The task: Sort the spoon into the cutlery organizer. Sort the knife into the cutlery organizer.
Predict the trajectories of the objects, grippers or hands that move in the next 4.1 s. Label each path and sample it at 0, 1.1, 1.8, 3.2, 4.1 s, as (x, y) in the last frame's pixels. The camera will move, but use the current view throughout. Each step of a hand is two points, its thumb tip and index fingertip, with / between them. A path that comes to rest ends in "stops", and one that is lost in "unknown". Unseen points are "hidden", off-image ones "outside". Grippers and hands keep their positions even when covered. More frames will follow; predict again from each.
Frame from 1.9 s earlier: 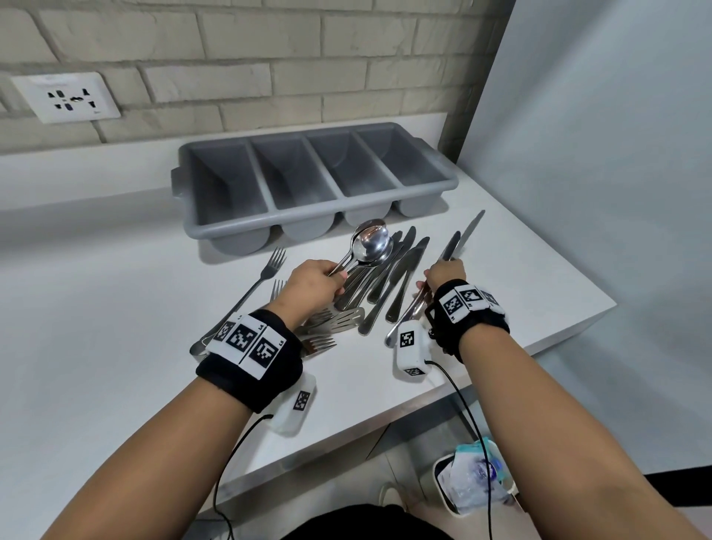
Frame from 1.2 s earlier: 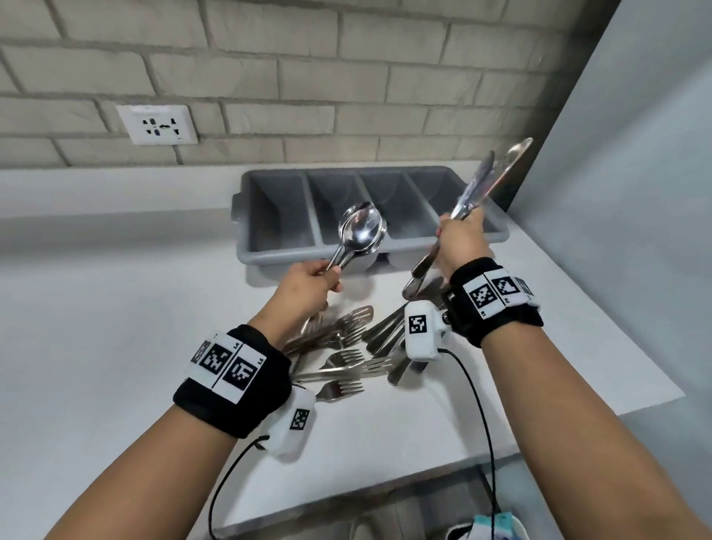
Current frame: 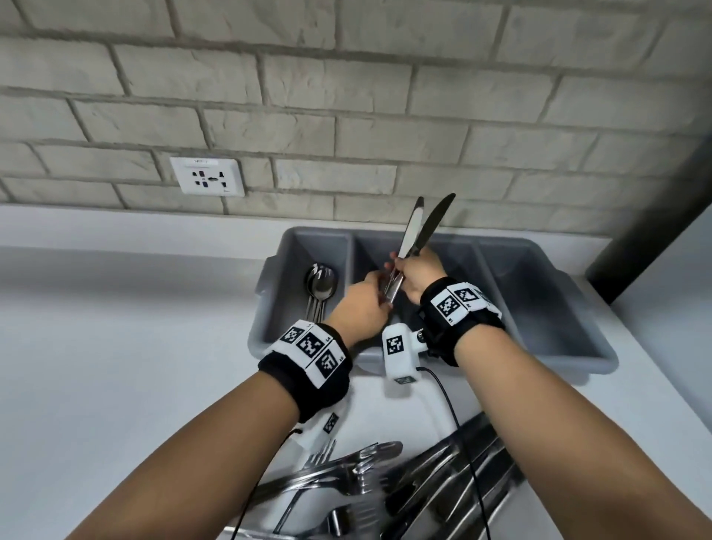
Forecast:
pair of table knives: (409, 247) (389, 317) stops
bunch of table knives: (451, 479) (451, 479) (477, 491) (544, 459) (525, 348)
left hand: (390, 301)/(383, 277) (387, 298)/(389, 290) (460, 452)/(453, 444) (552, 440)/(526, 438) (519, 337)/(542, 345)
right hand: (398, 269)/(397, 251) (409, 307)/(405, 309) (517, 483)/(496, 453) (582, 427)/(566, 413) (507, 435)/(491, 444)

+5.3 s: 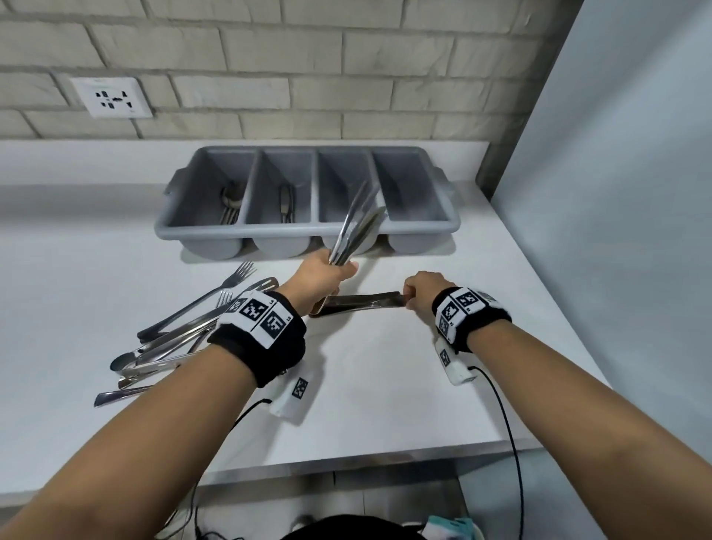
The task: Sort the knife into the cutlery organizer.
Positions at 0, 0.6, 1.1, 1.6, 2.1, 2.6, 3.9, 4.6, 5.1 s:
bunch of table knives: (349, 239) (372, 243) (326, 224) (320, 236) (346, 233) (350, 233) (350, 228) (354, 236) (347, 178)
steel table knife: hidden hidden hidden (336, 302) (356, 259) (365, 260) hidden hidden hidden
steel table knife: hidden (309, 292) (309, 292) (309, 292) (309, 292) (309, 292) (352, 239) (349, 230) hidden
left hand: (354, 261)/(351, 262) (372, 257)/(373, 269) (333, 246)/(331, 243) (321, 254)/(321, 254) (339, 253)/(338, 253) (354, 253)/(358, 247) (354, 250)/(362, 238) (372, 243)/(366, 244) (363, 192)/(365, 192)
right hand: (412, 304)/(406, 299) (410, 223)/(402, 224) (378, 287)/(374, 282) (385, 302)/(380, 298) (401, 232)/(389, 233) (397, 236)/(406, 230) (384, 193)/(379, 186) (388, 176)/(406, 160) (351, 211)/(349, 231)

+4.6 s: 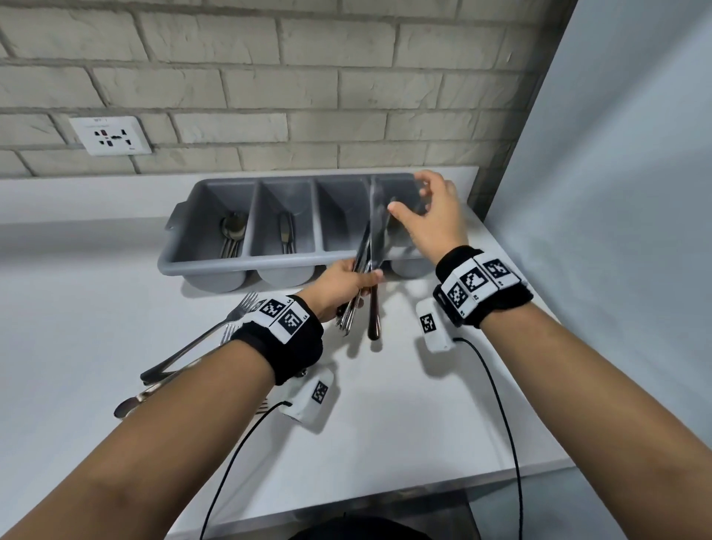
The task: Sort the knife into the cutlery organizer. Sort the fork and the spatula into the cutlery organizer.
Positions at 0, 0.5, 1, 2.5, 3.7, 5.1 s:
bunch of table knives: (363, 265) (355, 210) (361, 211) (343, 233) stops
slotted steel spatula tongs: (182, 377) (182, 377) (182, 377) (182, 377) (159, 310) (187, 259)
bunch of steel forks: hidden hidden (246, 370) (246, 370) (246, 370) (269, 327)
left hand: (381, 271)/(376, 273) (369, 222)/(372, 222) (357, 225)/(365, 220) (272, 269)/(274, 263) (151, 362)/(136, 331) (177, 307)/(172, 290)
right hand: (395, 207)/(410, 190) (360, 241)/(359, 262) (363, 224)/(360, 239) (309, 274)/(301, 269) (255, 356)/(257, 337) (278, 330)/(282, 324)

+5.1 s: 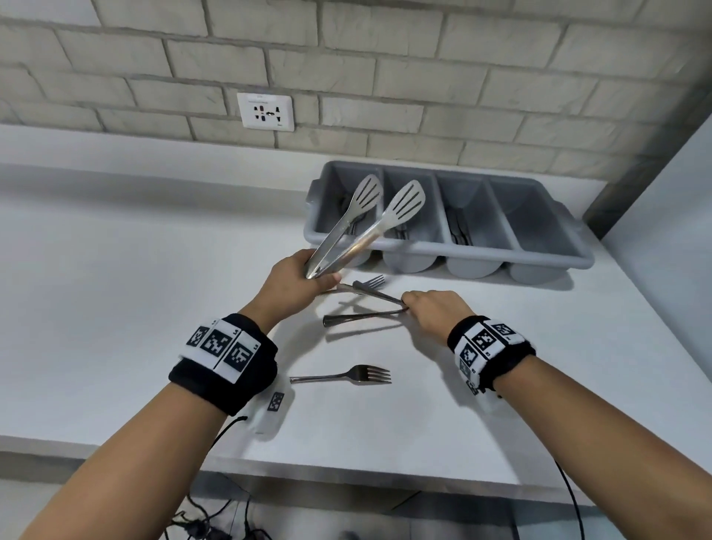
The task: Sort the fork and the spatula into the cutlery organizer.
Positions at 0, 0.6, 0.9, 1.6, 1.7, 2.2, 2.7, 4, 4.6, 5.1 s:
slotted steel spatula tongs: (358, 230) (476, 144) (486, 156) (472, 176) (472, 176) (465, 184) (407, 163) (375, 161) (408, 159) (537, 189)
bunch of steel forks: (378, 306) (572, 226) (615, 187) (523, 224) (518, 231) (524, 222) (484, 181) (422, 213) (494, 210) (594, 218)
left hand: (338, 271)/(328, 255) (456, 182)/(455, 185) (470, 193)/(474, 193) (464, 204)/(459, 197) (465, 204)/(459, 198) (457, 210)/(452, 200) (395, 199)/(390, 191) (371, 187)/(353, 178) (405, 193)/(401, 183) (532, 213)/(542, 206)
right hand: (406, 310)/(406, 305) (594, 258)/(586, 259) (619, 217)/(607, 221) (538, 227)/(533, 237) (536, 226)/(536, 236) (538, 226)/(535, 230) (481, 190)/(484, 197) (418, 215)/(418, 224) (488, 216)/(492, 220) (586, 231)/(588, 231)

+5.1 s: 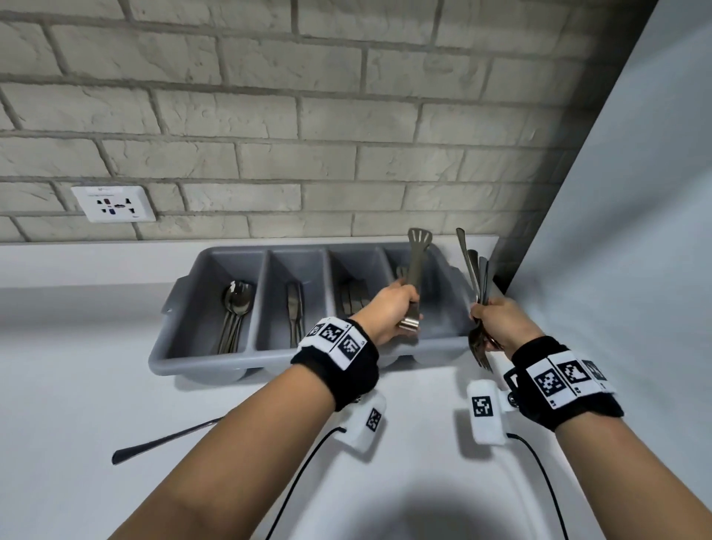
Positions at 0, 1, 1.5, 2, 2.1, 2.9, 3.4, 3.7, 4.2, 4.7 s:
bunch of table knives: (354, 296) (354, 296) (378, 293) (310, 291) (298, 305) (298, 318) (294, 313) stops
slotted steel spatula tongs: (414, 276) (424, 297) stops
bunch of steel forks: (479, 295) (470, 299) (459, 302) (391, 288) (378, 287) (355, 302) (352, 309) stops
long steel fork: (200, 428) (200, 428) (200, 428) (200, 428) (200, 428) (200, 428) (200, 428) (200, 434) (193, 454) (268, 395)
steel fork: hidden hidden hidden hidden hidden hidden outside outside (204, 502) (289, 384)
left hand: (415, 301)/(424, 291) (423, 307)/(392, 317) (401, 291)/(396, 303) (323, 282)/(327, 292) (313, 293)/(314, 310) (309, 303)/(299, 304) (237, 384)/(248, 380) (179, 444)/(197, 418) (184, 466)/(182, 477) (254, 407)/(267, 406)
right hand: (474, 312)/(474, 316) (464, 312)/(466, 319) (450, 310)/(452, 317) (380, 298)/(385, 306) (367, 299)/(372, 307) (360, 320)/(361, 317) (310, 385)/(304, 385) outside/(239, 527) (254, 501)/(250, 496) (311, 375)/(309, 370)

